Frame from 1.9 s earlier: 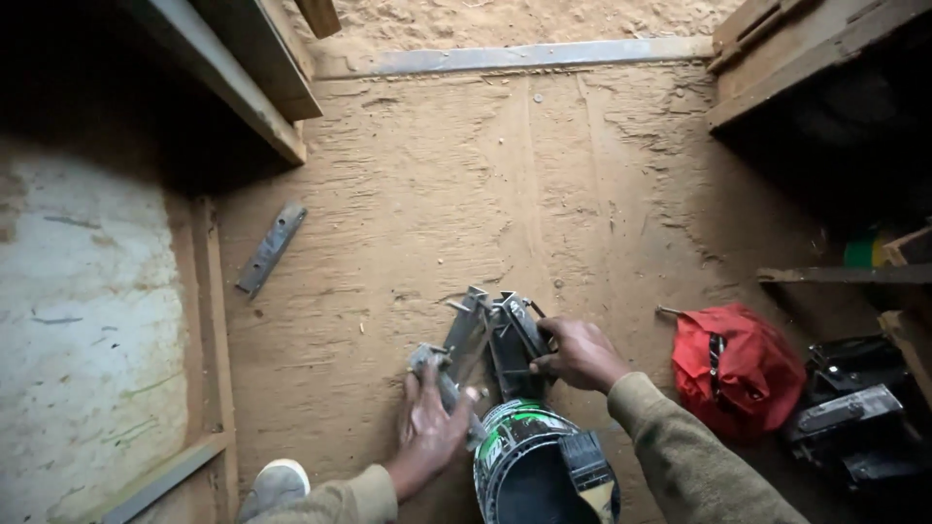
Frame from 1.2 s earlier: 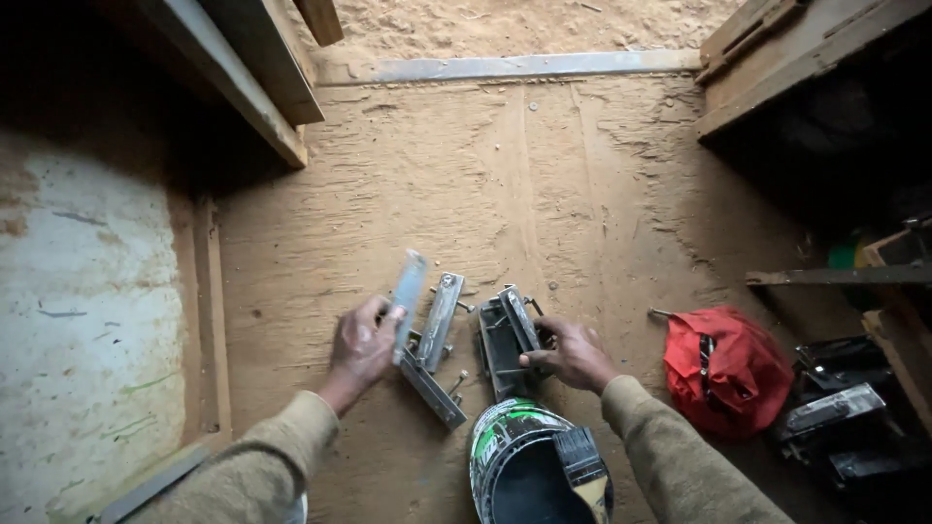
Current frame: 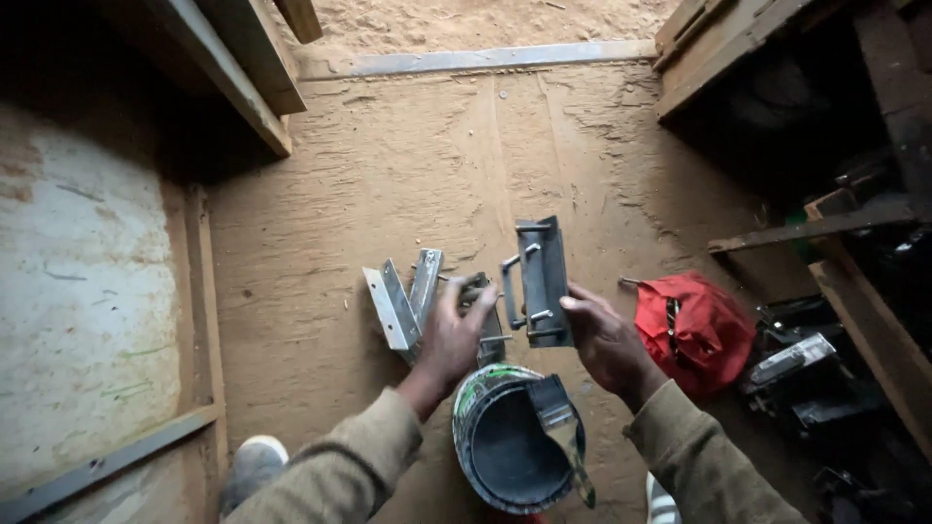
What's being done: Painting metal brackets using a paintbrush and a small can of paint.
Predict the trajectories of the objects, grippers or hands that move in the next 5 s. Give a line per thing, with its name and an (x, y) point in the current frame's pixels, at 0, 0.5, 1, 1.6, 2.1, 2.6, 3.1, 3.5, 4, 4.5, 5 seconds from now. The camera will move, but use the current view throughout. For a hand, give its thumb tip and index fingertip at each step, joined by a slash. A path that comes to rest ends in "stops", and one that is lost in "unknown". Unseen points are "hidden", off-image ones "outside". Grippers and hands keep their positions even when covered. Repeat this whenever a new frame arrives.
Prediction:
dark metal angle bracket with holes: (543, 282) (524, 380) outside outside outside (533, 520) outside outside outside outside (552, 493)
U-shaped metal clamp: (508, 291) (479, 348) (560, 413) outside outside outside outside outside outside outside hidden
steel bolt: (529, 252) (521, 341) (563, 485) (620, 491) (593, 493) (502, 455) (566, 486) (636, 521) (631, 516) hidden hidden
steel bolt: (539, 316) (539, 440) outside outside outside outside outside outside outside hidden hidden
left hand: (498, 287)/(480, 276) (544, 378)/(511, 359) outside/(529, 450) outside/(572, 455) outside/(564, 482) (540, 511)/(523, 440) outside outside (522, 491)/(554, 519) (512, 504)/(509, 475) (544, 477)/(566, 469)
right hand: (550, 309)/(537, 283) (547, 406)/(524, 387) outside outside outside outside/(677, 502) outside outside outside outside (605, 521)/(572, 519)

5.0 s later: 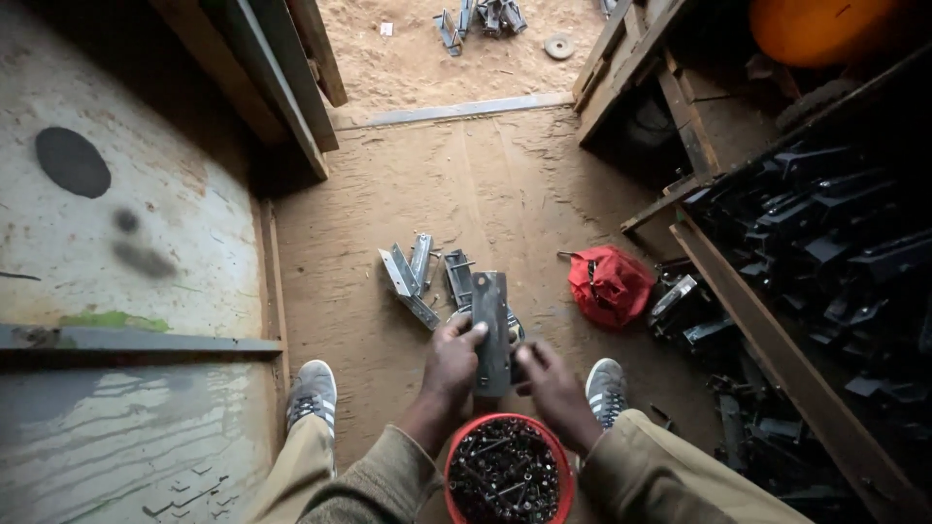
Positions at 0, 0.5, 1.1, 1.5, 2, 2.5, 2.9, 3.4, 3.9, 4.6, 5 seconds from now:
paintbrush with wooden handle: (515, 329) (515, 329) (515, 329) (515, 329) (511, 326) (539, 326) (505, 336) (489, 340) (484, 343) (483, 390) (500, 373)
dark metal angle bracket with holes: (491, 333) (486, 312) (501, 317) (440, 323) (442, 346) (429, 358) stops
left hand: (486, 325)/(498, 320) (476, 309)/(487, 305) (465, 318)/(473, 347) (428, 331)/(433, 351) (423, 354)/(434, 372) (404, 366)/(414, 382) (411, 369)/(425, 387) (415, 367)/(429, 386) (413, 367)/(429, 385) (409, 373)/(425, 379) (407, 370)/(423, 386)
right hand: (522, 349)/(507, 357) (510, 353)/(501, 352) (543, 330)/(547, 331) (523, 353)/(545, 347) (528, 345)/(533, 352) (570, 321)/(574, 328) (530, 322)/(534, 329) (512, 334)/(517, 334) (506, 339)/(508, 335) (498, 377)/(498, 368) (521, 361)/(522, 363)

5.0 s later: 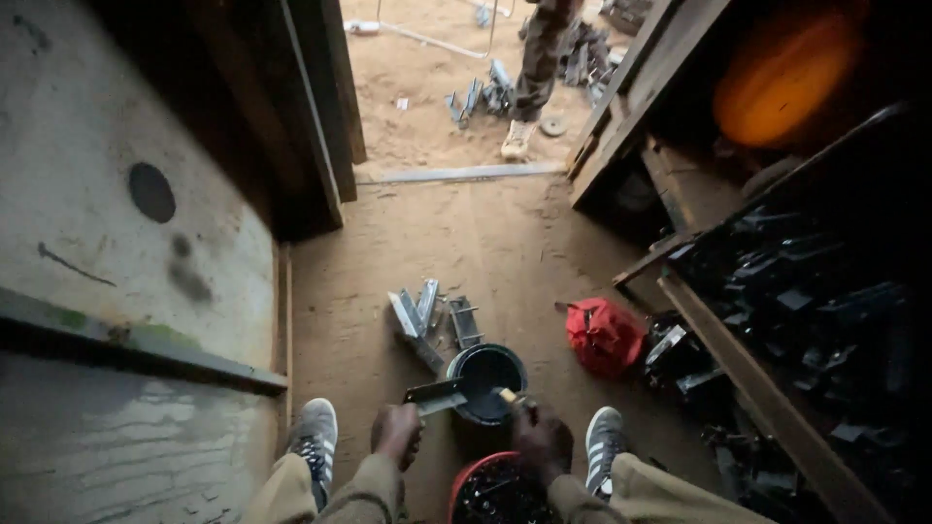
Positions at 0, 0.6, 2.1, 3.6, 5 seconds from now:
paintbrush with wooden handle: (511, 397) (466, 405) (424, 376) (430, 375) (422, 364)
dark metal angle bracket with holes: (435, 396) (430, 408) (416, 383) (413, 384) (420, 380)
left hand: (411, 409)/(426, 426) (405, 420)/(412, 445) (384, 391)/(397, 405) (388, 392)/(404, 402) (392, 387)/(405, 402)
right hand: (521, 405)/(521, 408) (491, 391)/(480, 399) (443, 388)/(438, 380) (442, 388)/(438, 384) (439, 371)/(441, 362)

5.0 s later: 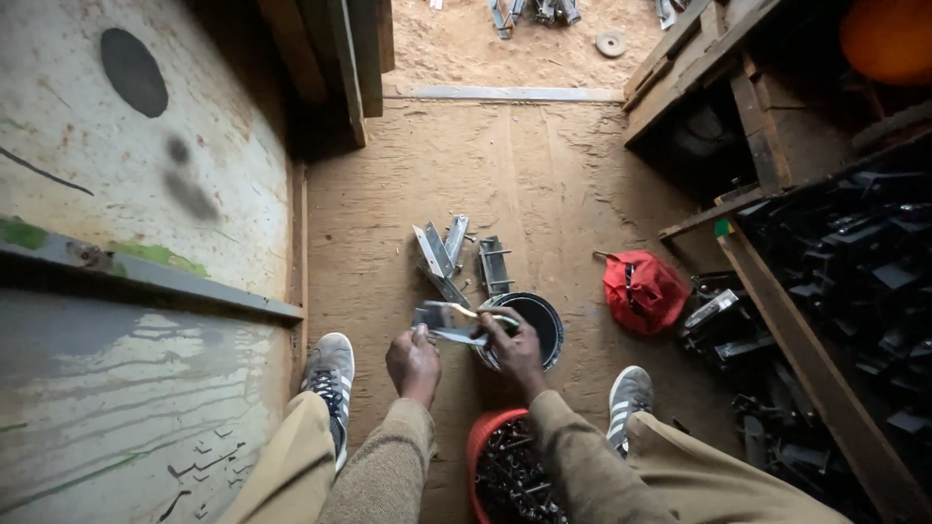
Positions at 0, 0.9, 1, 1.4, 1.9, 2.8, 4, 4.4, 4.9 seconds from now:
paintbrush with wooden handle: (466, 314) (492, 332) (521, 347) (467, 332) (501, 346) (536, 340) (521, 354) (533, 359) (501, 351)
dark metal angle bracket with holes: (449, 323) (448, 328) (452, 330) (441, 329) (450, 341) stops
left hand: (419, 329)/(432, 344) (420, 328)/(431, 342) (417, 328)/(429, 343) (424, 336)/(434, 348) (415, 350)/(426, 361) stops
right hand: (474, 318)/(475, 308) (506, 331)/(505, 327) (540, 349)/(539, 346) (483, 336)/(479, 332) (524, 335)/(518, 348) (545, 341)/(544, 341) (553, 351)/(540, 354) (564, 360)/(553, 359) (525, 341)/(518, 348)

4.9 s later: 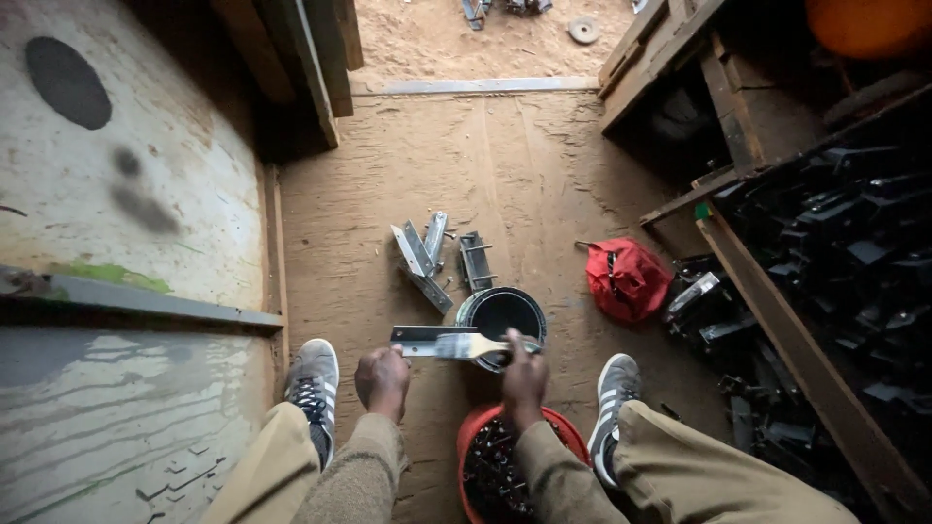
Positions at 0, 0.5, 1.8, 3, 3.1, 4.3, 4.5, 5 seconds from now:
paintbrush with wooden handle: (484, 346) (536, 347) (555, 320) (591, 290) (570, 299) (561, 311) (607, 286) (569, 300)
dark metal angle bracket with holes: (433, 341) (435, 341) (513, 327) (478, 324) (481, 319) (513, 311) (516, 307) (522, 298)
left hand: (396, 352)/(409, 360) (400, 348)/(406, 352) (482, 355)/(471, 339) (441, 330)/(444, 350) (446, 326)/(446, 346) (473, 322)/(474, 349) (471, 322)/(467, 351) (476, 317)/(478, 344)
right hand: (507, 334)/(501, 342) (559, 336)/(546, 356) (591, 332)/(573, 328) (645, 264)/(630, 274) (623, 283)/(604, 294) (568, 333)/(573, 330) (623, 295)/(622, 305) (615, 297)/(599, 308)

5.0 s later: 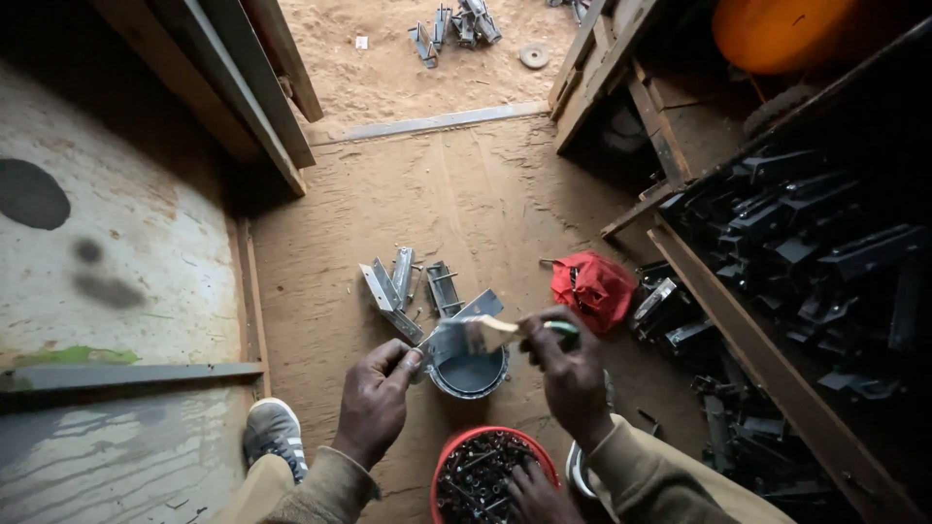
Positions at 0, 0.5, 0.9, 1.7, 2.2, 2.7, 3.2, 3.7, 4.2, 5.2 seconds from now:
paintbrush with wooden handle: (495, 330) (502, 323) (554, 294) (455, 394) (507, 325) (481, 363) (457, 386) (522, 299) (475, 350) (528, 283)
dark metal angle bracket with holes: (459, 330) (447, 342) (442, 339) (431, 345) (438, 346) (444, 343) (439, 340) stops
left hand: (417, 352)/(420, 377) (411, 361)/(412, 387) (401, 361)/(395, 388) (390, 361)/(392, 382) (398, 367)/(394, 379) (400, 365)/(400, 373) (399, 359)/(400, 372) (405, 360)/(404, 371) (395, 357)/(388, 374) (399, 353)/(393, 373)
right hand: (534, 324)/(524, 335) (547, 306)/(530, 316) (590, 280)/(585, 285) (486, 395)/(479, 398) (527, 329)/(527, 338) (510, 350)/(506, 367) (486, 377)/(488, 385) (535, 309)/(539, 312) (489, 364)/(495, 366) (580, 275)/(570, 290)

